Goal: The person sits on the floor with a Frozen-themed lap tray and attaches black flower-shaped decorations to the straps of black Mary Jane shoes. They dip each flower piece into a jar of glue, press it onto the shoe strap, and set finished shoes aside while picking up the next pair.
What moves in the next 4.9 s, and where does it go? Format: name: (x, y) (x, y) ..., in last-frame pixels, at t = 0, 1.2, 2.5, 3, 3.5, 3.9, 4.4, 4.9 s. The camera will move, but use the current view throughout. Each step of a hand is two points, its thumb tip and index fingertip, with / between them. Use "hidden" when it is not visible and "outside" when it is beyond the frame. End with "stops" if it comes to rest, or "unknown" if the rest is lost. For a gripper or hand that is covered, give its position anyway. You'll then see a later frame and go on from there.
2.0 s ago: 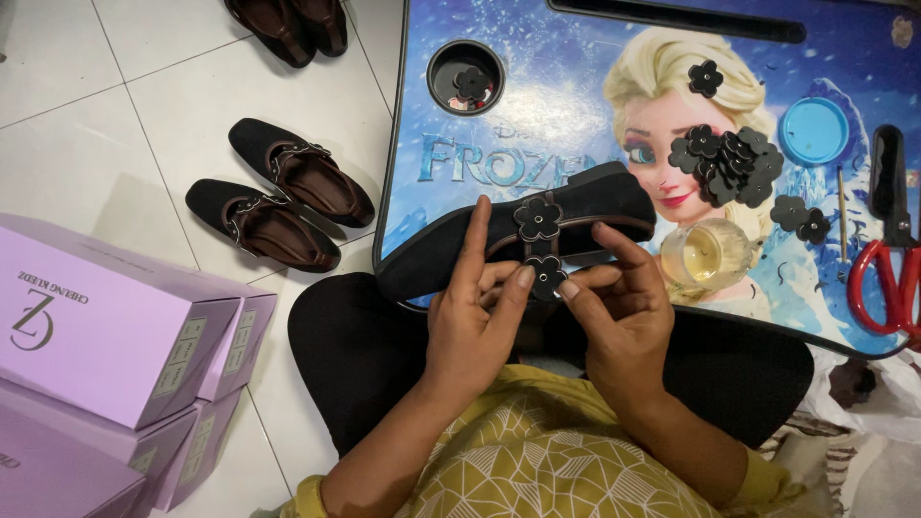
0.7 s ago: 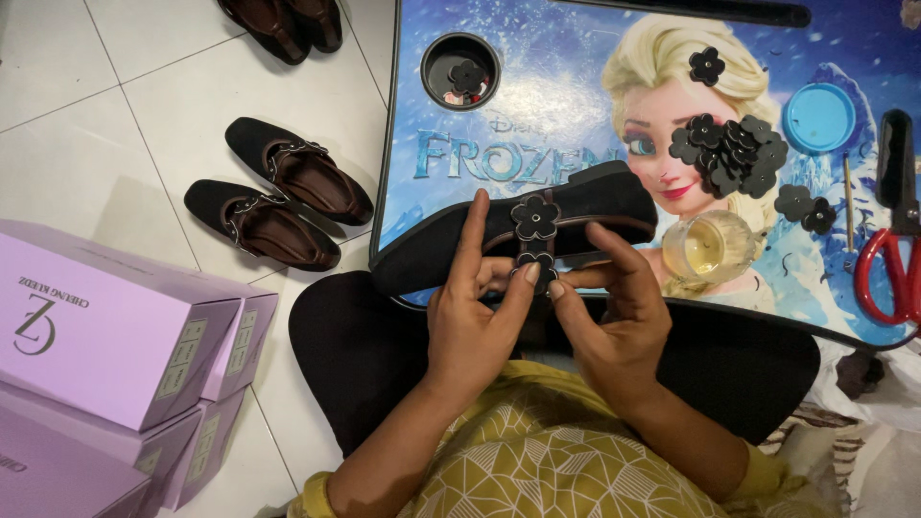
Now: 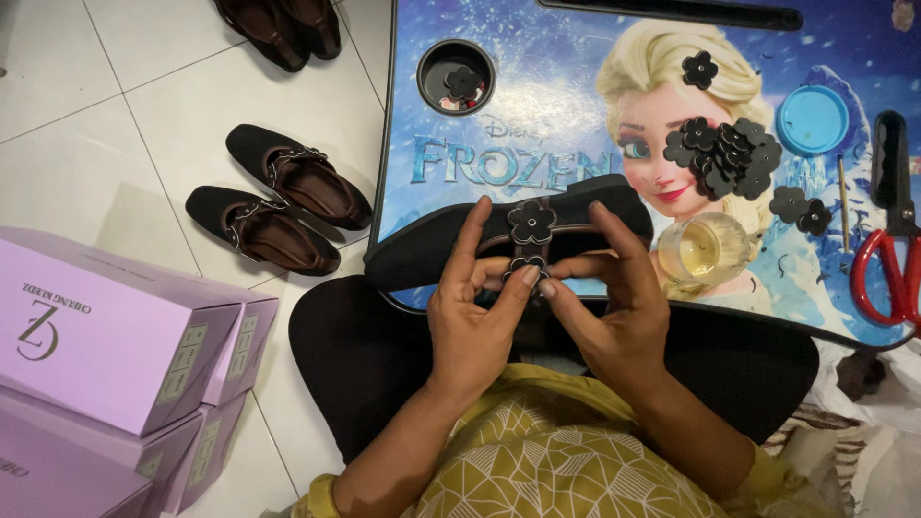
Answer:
black Mary Jane shoe with flowers: (509, 239) (482, 191) (37, 133) outside outside (220, 510) (168, 505) outside
black flower decoration: (528, 275) (502, 215) hidden hidden hidden hidden hidden hidden
left hand: (532, 272)/(482, 199) (507, 225)/(463, 130) (104, 22)/outside (102, 517)/(112, 447) outside (178, 452)/(184, 461) (148, 443)/(121, 454) (286, 309)/(281, 309)
right hand: (548, 288)/(600, 211) (508, 247)/(544, 127) (603, 244)/(696, 204) (597, 215)/(640, 175) (585, 222)/(611, 181) (587, 239)/(604, 200) (615, 233)/(642, 192) (526, 263)/(582, 190)

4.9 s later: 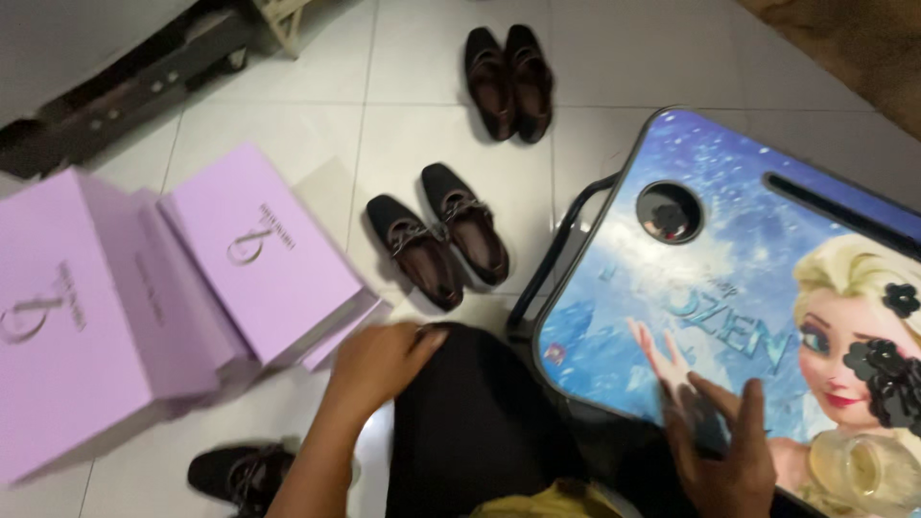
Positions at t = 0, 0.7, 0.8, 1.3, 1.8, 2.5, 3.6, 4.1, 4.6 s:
black Mary Jane shoe with brown trim: (528, 83) (530, 88) (525, 115) (542, 114) (780, 286) (748, 315) stops
black Mary Jane shoe with brown trim: (489, 83) (482, 84) (475, 105) (471, 120) (713, 207) (712, 236) stops
black flower decoration: outside outside outside outside outside (873, 517) (698, 477) (745, 502) (732, 501)
left hand: (438, 337)/(424, 333) (552, 148)/(523, 107) (548, 169)/(517, 138) (536, 106)/(517, 104) (652, 299)/(684, 256) (704, 489)/(733, 433) (701, 471)/(710, 436) (720, 501)/(738, 439) (709, 503)/(721, 421)
right hand: (667, 403)/(768, 369) (655, 357)/(605, 333) (704, 445)/(745, 414) outside (919, 503)/outside outside outside outside outside/(794, 517)

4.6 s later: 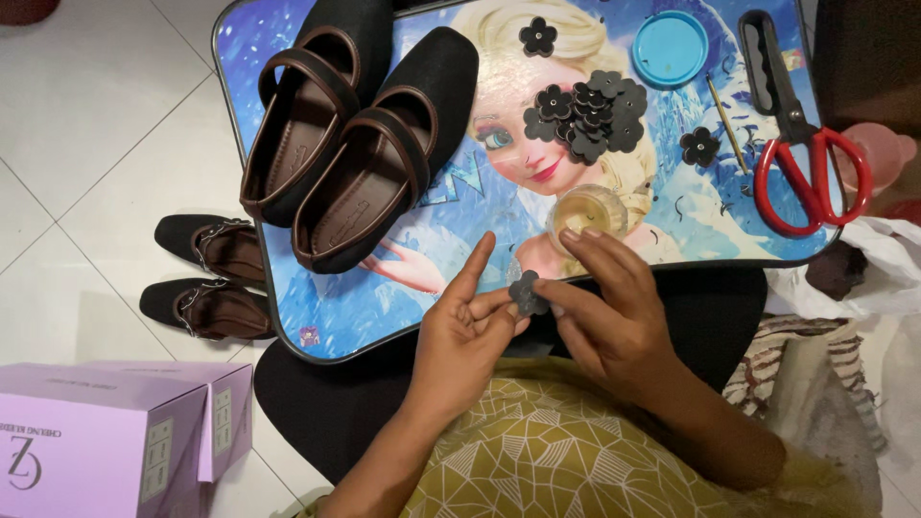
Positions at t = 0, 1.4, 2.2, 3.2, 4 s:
black Mary Jane shoe with brown trim: (386, 152) (386, 152) (386, 152) (392, 152) (408, 232)
black flower decoration: (528, 294) (514, 293) (520, 302) (491, 236) (429, 292)
left hand: (512, 311)/(487, 237) (498, 303)/(496, 256) (504, 307)/(486, 249) (443, 182)/(412, 189) (441, 322)/(422, 283)
right hand: (565, 309)/(544, 280) (569, 324)/(592, 288) (562, 311)/(540, 285) (515, 246)/(527, 169) (457, 294)/(418, 219)

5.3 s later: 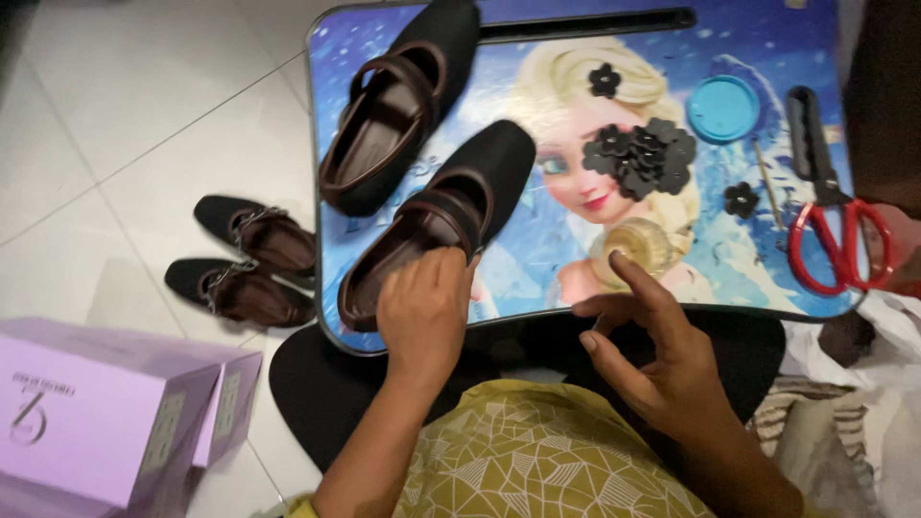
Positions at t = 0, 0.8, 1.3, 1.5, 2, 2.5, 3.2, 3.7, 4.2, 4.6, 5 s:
black Mary Jane shoe with brown trim: (439, 227) (465, 212) (426, 218) (420, 273) (420, 252) (426, 256) stops
black flower decoration: hidden (470, 263) (469, 240) (431, 233) hidden hidden hidden hidden hidden hidden hidden
black flower decoration: (741, 200) (741, 202) (748, 213) (745, 224) (710, 265) (606, 347) (560, 342) (555, 328) (573, 324) (571, 332) (566, 332)
left hand: (477, 259)/(456, 268) (488, 223)/(460, 199) (414, 226)/(399, 249) (345, 256)/(391, 262) (409, 291)/(385, 287) (591, 393)/(594, 351) (548, 349)/(555, 334) (538, 334)/(545, 324) (554, 331)/(538, 266) (548, 338)/(521, 261) (541, 337)/(511, 265)
right hand: (587, 345)/(621, 257) (722, 217)/(785, 138) (759, 220)/(834, 154) (756, 235)/(836, 174) (741, 269)/(804, 209) (627, 346)/(675, 260) (593, 297)/(622, 250) (611, 319)/(644, 295) (618, 356)/(601, 331) (611, 354)/(592, 328) (592, 360)/(569, 339)

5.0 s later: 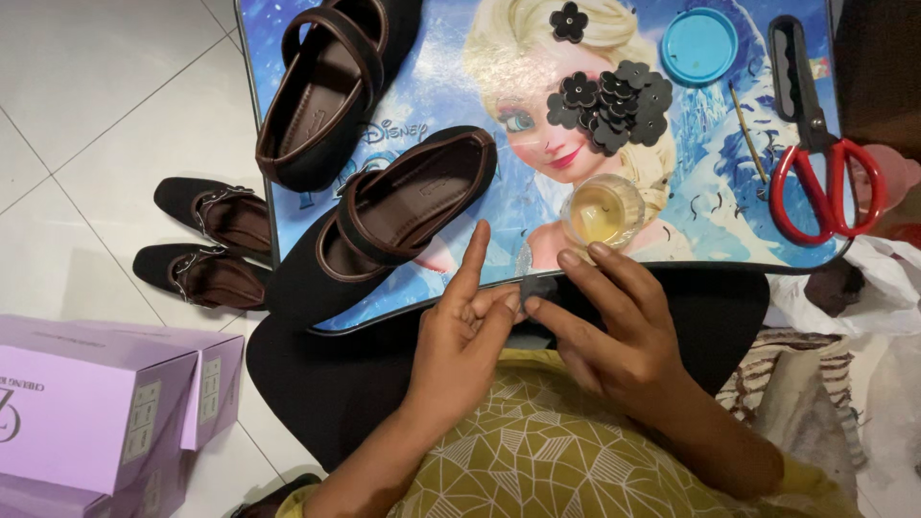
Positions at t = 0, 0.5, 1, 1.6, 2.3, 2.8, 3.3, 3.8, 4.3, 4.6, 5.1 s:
black Mary Jane shoe with brown trim: (384, 224) (384, 224) (384, 224) (386, 211) (367, 229) (374, 231) (398, 248) (388, 256) (395, 228) (403, 228) (403, 228)
black flower decoration: hidden hidden hidden (368, 166) (355, 186) (361, 188) (389, 201) hidden hidden hidden hidden
black flower decoration: (535, 296) (529, 298) (509, 315) (426, 269) (405, 251) (409, 252) (424, 294) (417, 298) hidden hidden hidden
black flower decoration: hidden hidden hidden hidden hidden hidden hidden hidden (652, 112) (665, 165) (523, 280)
left hand: (511, 303)/(478, 230) (504, 302)/(472, 232) (481, 315)/(458, 242) (408, 264)/(397, 255) (418, 276)/(393, 246) (408, 264)/(390, 257) (435, 294)/(407, 290) (421, 300)/(390, 310) (417, 273)/(400, 262) (469, 309)/(390, 292) (516, 287)/(515, 271)
right hand: (563, 324)/(536, 304) (567, 341)/(541, 317) (533, 301)/(529, 273) (456, 263)/(422, 199) (438, 249)/(399, 173) (439, 259)/(405, 182) (548, 294)/(554, 213) (699, 212)/(765, 137) (642, 145)/(690, 55) (669, 187)/(741, 106) (592, 257)/(619, 207)

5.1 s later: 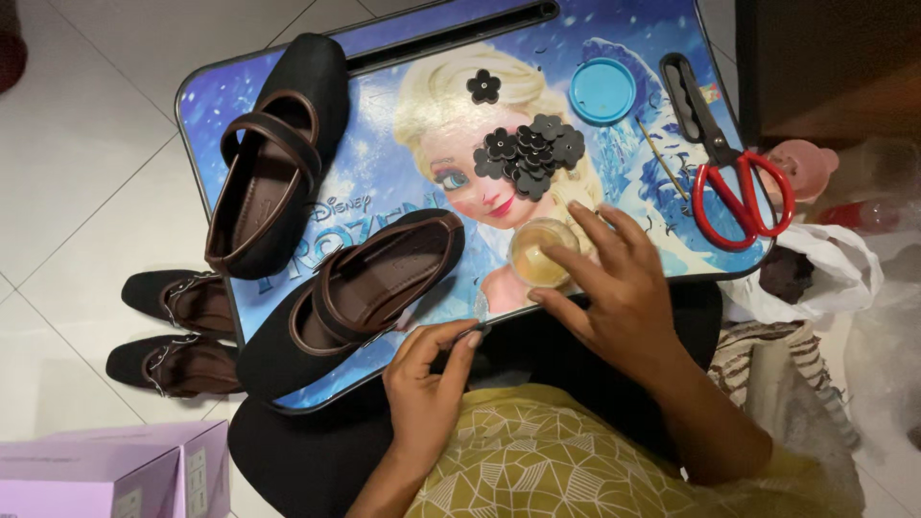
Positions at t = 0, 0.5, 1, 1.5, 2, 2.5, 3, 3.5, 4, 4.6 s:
black flower decoration: (478, 328) (466, 334) (488, 321) (490, 331) (485, 341) (475, 354) (424, 361) (362, 319) (359, 311) (359, 310)
left hand: (472, 336)/(469, 321) (467, 337)/(461, 313) (476, 337)/(464, 289) (471, 344)/(456, 293) (465, 348)/(451, 299) (453, 363)/(438, 307) (398, 377)/(404, 348) (328, 316)/(302, 266) (366, 321)/(305, 262) (368, 320)/(311, 262)
right hand: (538, 296)/(552, 247) (536, 304)/(559, 264) (549, 365)/(545, 331) (531, 357)/(501, 337) (527, 358)/(493, 341) (526, 376)/(500, 363) (462, 353)/(437, 299) (382, 314)/(323, 248) (376, 315)/(309, 257) (375, 314)/(319, 250)

